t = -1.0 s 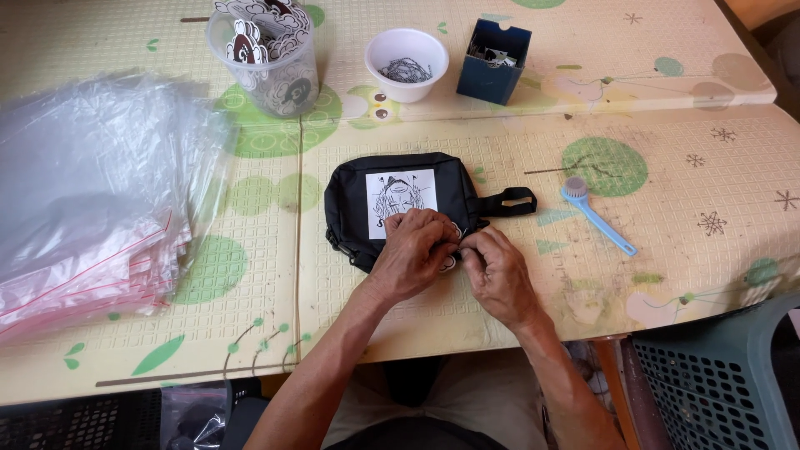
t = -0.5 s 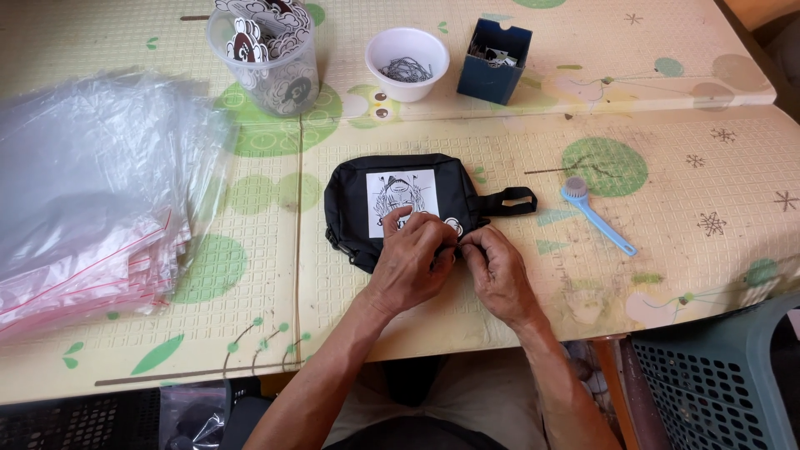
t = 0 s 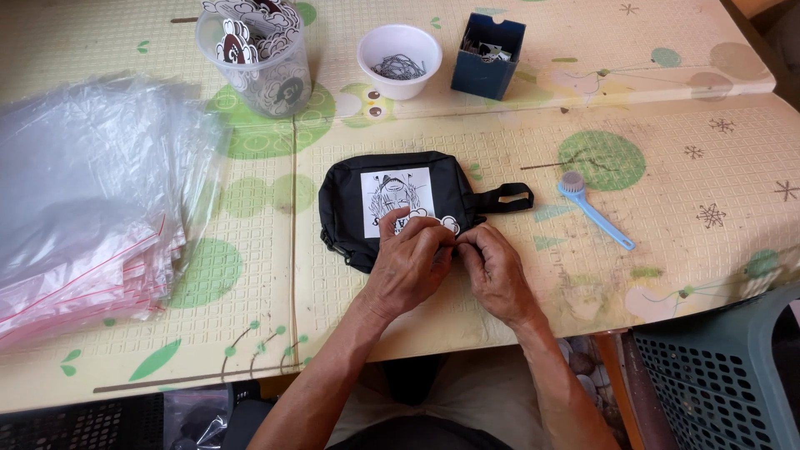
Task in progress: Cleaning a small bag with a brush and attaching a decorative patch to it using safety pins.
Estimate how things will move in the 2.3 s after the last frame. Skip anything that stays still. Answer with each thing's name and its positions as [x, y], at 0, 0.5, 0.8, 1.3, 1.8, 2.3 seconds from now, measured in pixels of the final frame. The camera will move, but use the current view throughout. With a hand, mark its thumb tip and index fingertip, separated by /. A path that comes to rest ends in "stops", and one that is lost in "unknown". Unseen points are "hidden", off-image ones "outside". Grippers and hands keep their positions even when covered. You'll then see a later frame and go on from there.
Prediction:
brown and white cartoon patch: [429, 231] [429, 230] [429, 235] [432, 234] [432, 233] [435, 216]
left hand: [444, 245]/[450, 241] [449, 246]/[446, 232] [434, 233]/[432, 224] [445, 239]/[441, 225] [435, 231]/[433, 227] [425, 271]/[411, 228]
right hand: [462, 242]/[453, 244] [463, 241]/[457, 244] [463, 241]/[457, 244] [464, 242]/[461, 245] [464, 246]/[464, 252] [435, 243]/[453, 232]

